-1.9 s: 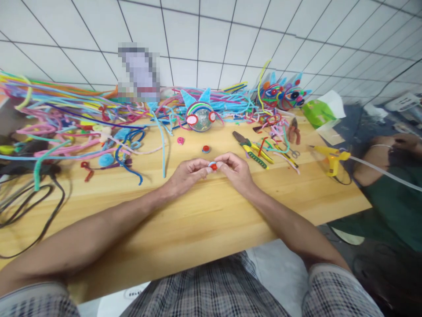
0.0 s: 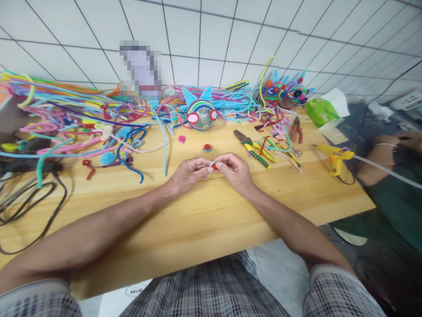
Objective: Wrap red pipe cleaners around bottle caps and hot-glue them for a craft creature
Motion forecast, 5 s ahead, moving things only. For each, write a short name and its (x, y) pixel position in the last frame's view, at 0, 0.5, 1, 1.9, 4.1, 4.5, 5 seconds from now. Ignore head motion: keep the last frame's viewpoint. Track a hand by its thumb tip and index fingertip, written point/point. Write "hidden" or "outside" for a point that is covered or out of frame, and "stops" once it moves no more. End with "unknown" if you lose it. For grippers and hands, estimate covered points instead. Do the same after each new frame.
red pipe-cleaner-wrapped bottle cap: (214, 166) (207, 169) stops
yellow hot glue gun: (337, 155) (337, 155) (337, 155) (337, 155) (339, 151) (319, 123) (248, 121)
left hand: (215, 170)/(215, 169) (209, 172)/(210, 165) (208, 174)/(209, 164) (205, 170)/(209, 171) (208, 172)/(210, 162) (209, 167)/(208, 157) (199, 135)/(193, 114)
right hand: (214, 163)/(214, 163) (215, 167)/(212, 168) (218, 163)/(215, 164) (219, 162)/(215, 163) (326, 151)/(336, 156) (302, 133)/(301, 135) (237, 128)/(243, 131)

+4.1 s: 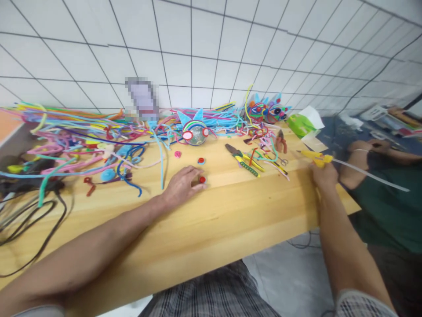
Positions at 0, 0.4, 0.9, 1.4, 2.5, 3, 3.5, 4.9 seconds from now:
yellow hot glue gun: (318, 158) (294, 136) (235, 137) (234, 145) (235, 132) (231, 133) (230, 136) (229, 139)
left hand: (203, 184)/(204, 174) (204, 178)/(202, 170) (194, 150)/(187, 132) (193, 149)/(189, 142) (204, 141)/(185, 116) (203, 138)/(185, 115) (199, 140)/(181, 118) (198, 142)/(182, 119)
right hand: (308, 159)/(317, 164) (282, 145)/(283, 146) (227, 143)/(233, 145) (226, 151)/(231, 150) (226, 138)/(228, 137) (226, 139)/(227, 139) (226, 142)/(225, 138) (228, 146)/(227, 141)

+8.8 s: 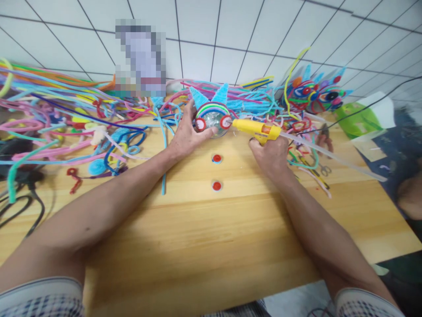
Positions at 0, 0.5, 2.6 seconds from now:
yellow hot glue gun: (259, 129) (258, 130) (382, 190)
right hand: (254, 141)/(256, 138) (254, 141)/(256, 141) (236, 198)/(235, 189)

